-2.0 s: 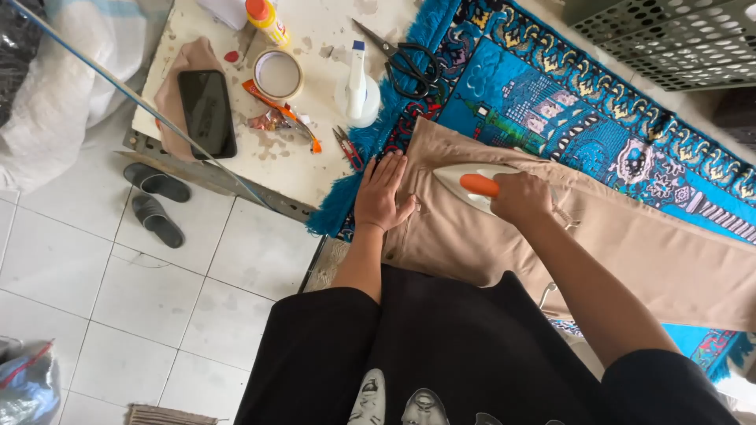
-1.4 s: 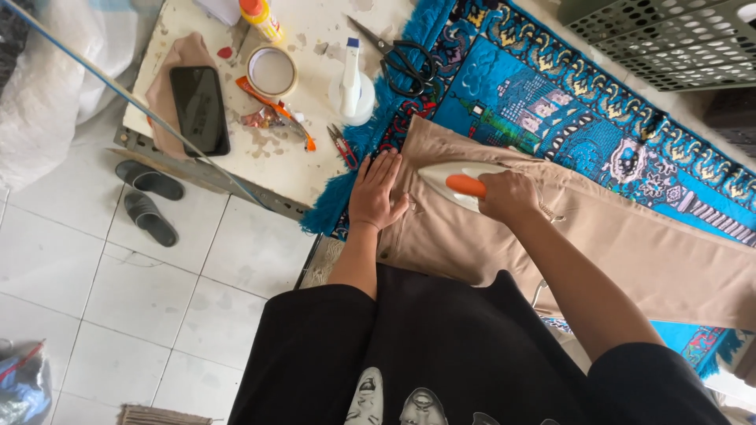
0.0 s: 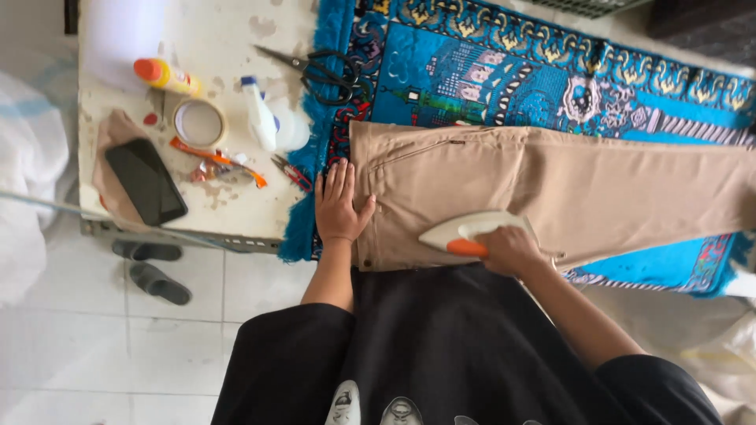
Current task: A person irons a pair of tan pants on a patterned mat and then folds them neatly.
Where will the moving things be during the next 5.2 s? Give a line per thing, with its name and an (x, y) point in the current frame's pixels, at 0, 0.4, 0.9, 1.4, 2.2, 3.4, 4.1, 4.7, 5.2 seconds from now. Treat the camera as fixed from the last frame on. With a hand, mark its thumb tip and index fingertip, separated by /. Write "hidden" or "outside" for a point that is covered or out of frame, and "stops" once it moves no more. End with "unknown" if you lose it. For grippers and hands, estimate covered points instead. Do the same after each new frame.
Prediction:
white and orange clothes iron: (475, 235) (499, 218) (463, 258) (462, 240) (427, 242) (489, 165) (443, 174) (443, 171) (416, 172)
left hand: (373, 196)/(353, 164) (373, 196)/(353, 164) (374, 197)/(354, 165) (364, 242)/(354, 234) (367, 239)/(363, 236) (372, 154)/(379, 130) (387, 119)/(377, 128) (381, 111)/(373, 128) (386, 113)/(373, 124)
right hand: (480, 256)/(485, 247) (509, 227)/(514, 222) (462, 274)/(464, 261) (463, 254)/(465, 241) (428, 252)/(430, 244) (505, 141)/(519, 156) (447, 164)/(459, 174) (447, 155)/(460, 169) (414, 158)/(427, 171)

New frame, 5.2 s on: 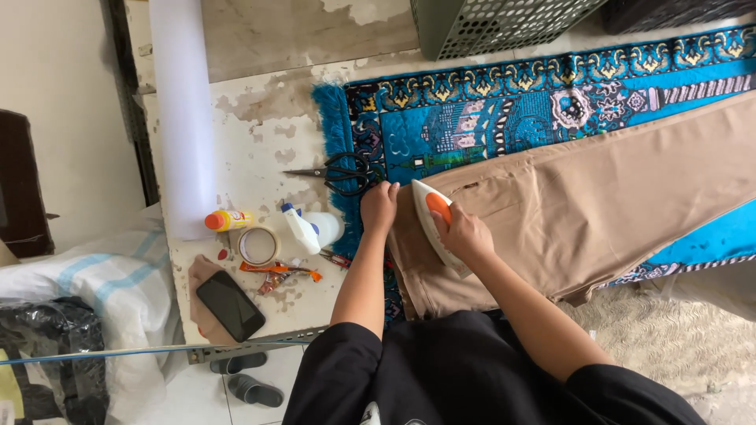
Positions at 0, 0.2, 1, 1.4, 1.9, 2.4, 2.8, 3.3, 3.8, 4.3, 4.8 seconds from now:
white and orange clothes iron: (441, 224) (467, 208) (428, 224) (425, 220) (468, 211) (452, 214) (503, 181) (432, 182) stops
left hand: (398, 183)/(391, 194) (397, 182)/(391, 194) (387, 211)/(377, 210) stops
right hand: (434, 213)/(450, 219) (465, 193)/(484, 201) (418, 211)/(429, 216) (411, 207)/(427, 213) (462, 194)/(476, 210) (451, 200)/(468, 204) (495, 209)/(501, 189) (427, 211)/(444, 196) (435, 212)/(445, 192) (431, 214)/(444, 197) (428, 202)/(445, 184)

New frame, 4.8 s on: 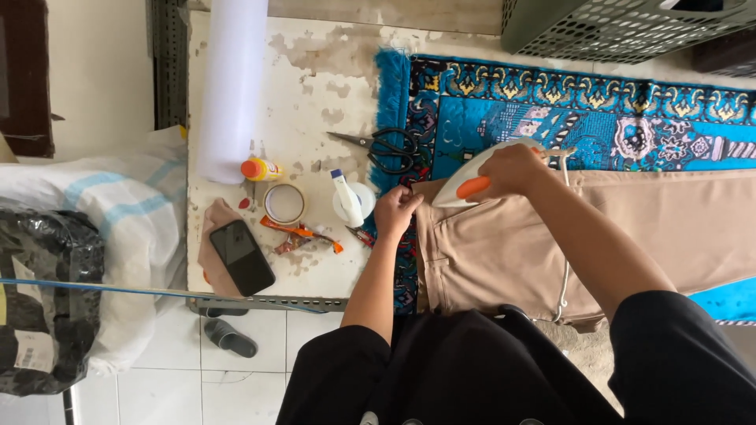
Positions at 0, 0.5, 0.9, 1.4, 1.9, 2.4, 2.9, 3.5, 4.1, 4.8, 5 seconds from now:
white and orange clothes iron: (482, 174) (483, 176) (477, 178) (475, 177) (504, 155) (576, 242) (583, 345) (507, 407) (317, 307) (290, 283) (290, 283)
left hand: (421, 194)/(412, 199) (420, 196)/(411, 199) (420, 195)/(411, 200) (420, 194)/(410, 198) (419, 196)/(411, 199) (421, 193)/(404, 188) (547, 357)/(540, 351) (492, 404)/(479, 398) (325, 308)/(299, 306) (312, 305)/(276, 318) (382, 323)/(365, 322)
right hand: (475, 200)/(492, 184) (474, 206)/(489, 190) (478, 207)/(487, 193) (470, 214)/(477, 193) (485, 153)/(511, 149) (565, 251)/(571, 264) (552, 371)/(554, 360) outside/(502, 408) (503, 381)/(497, 367) (514, 359)/(511, 355) (525, 351)/(528, 344)

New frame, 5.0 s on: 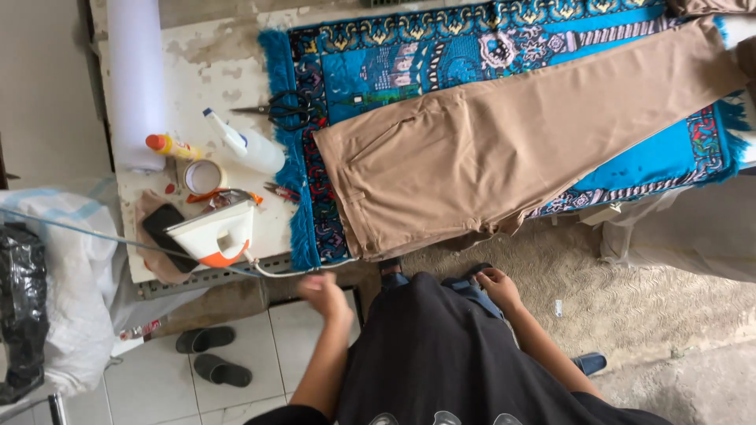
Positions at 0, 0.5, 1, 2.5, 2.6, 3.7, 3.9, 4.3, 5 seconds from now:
tan pants: (514, 142) (514, 153) (514, 150) (542, 160) (538, 159) (563, 174) (555, 142) (535, 128) (527, 130)
left hand: (329, 274)/(315, 278) (379, 255)/(356, 256) (379, 257)/(368, 265) (424, 324)/(412, 314) (429, 335)/(414, 323) (368, 285)/(375, 264) (321, 214)/(332, 191) (383, 229)/(353, 244) (368, 202)/(347, 209)
right hand: (475, 273)/(481, 270) (488, 242)/(517, 225) (521, 245)/(518, 250) (596, 292)/(582, 275) (597, 300)/(586, 287) (671, 194)/(662, 166) (622, 100)/(639, 45) (579, 166)/(600, 125) (668, 158)/(652, 143)

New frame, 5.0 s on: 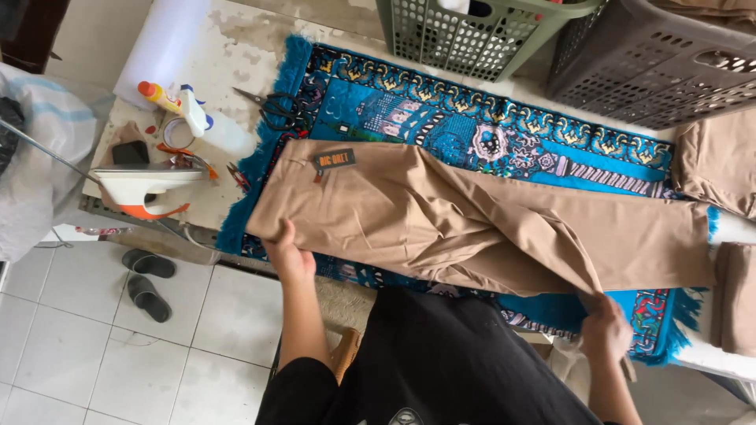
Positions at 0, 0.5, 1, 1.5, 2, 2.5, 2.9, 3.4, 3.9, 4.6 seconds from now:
tan pants: (472, 224) (445, 240) (429, 236) (437, 239) (452, 238) (450, 239) (449, 239) (459, 241) (472, 243) (454, 248)
left hand: (288, 220)/(272, 217) (278, 242)/(245, 261) (423, 221)/(440, 197) (409, 209)/(403, 203) (375, 216)/(350, 213) (373, 183)/(339, 187) (361, 174)/(342, 177) (304, 169)/(313, 150) (308, 168)/(287, 172) (268, 164)/(264, 171)
right hand: (601, 314)/(596, 292) (638, 260)/(636, 244) (611, 268)/(615, 248) (656, 266)/(649, 259) (668, 243)/(671, 243) (648, 233)/(655, 235) (658, 233)/(658, 241) (669, 233)/(670, 244) (702, 245)/(706, 251) (693, 253)/(698, 265)

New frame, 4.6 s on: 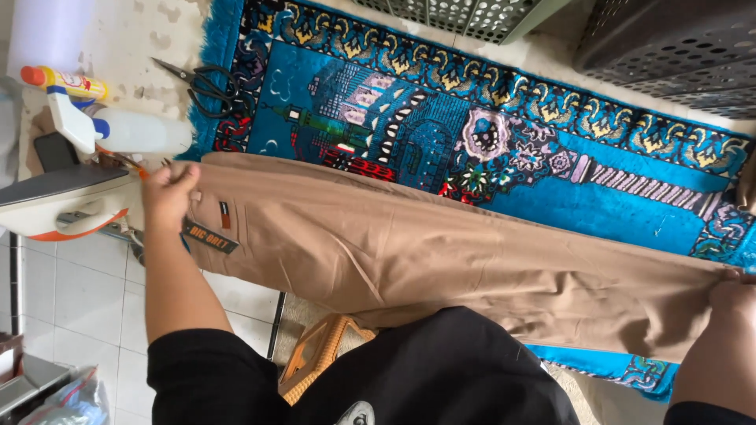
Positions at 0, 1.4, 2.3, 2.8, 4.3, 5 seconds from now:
tan pants: (431, 257) (431, 249) (455, 259) (458, 271) (454, 274) (448, 271)
left hand: (197, 167)/(194, 177) (438, 328)/(440, 300) (414, 312)/(361, 310) (374, 343)/(341, 327) (342, 336)/(348, 315) (286, 297)/(291, 280)
right hand: (734, 262)/(737, 275) (690, 336)/(725, 341) (685, 320)/(724, 314) (689, 322)/(727, 316) (691, 324)/(730, 318) (643, 320)/(626, 334)

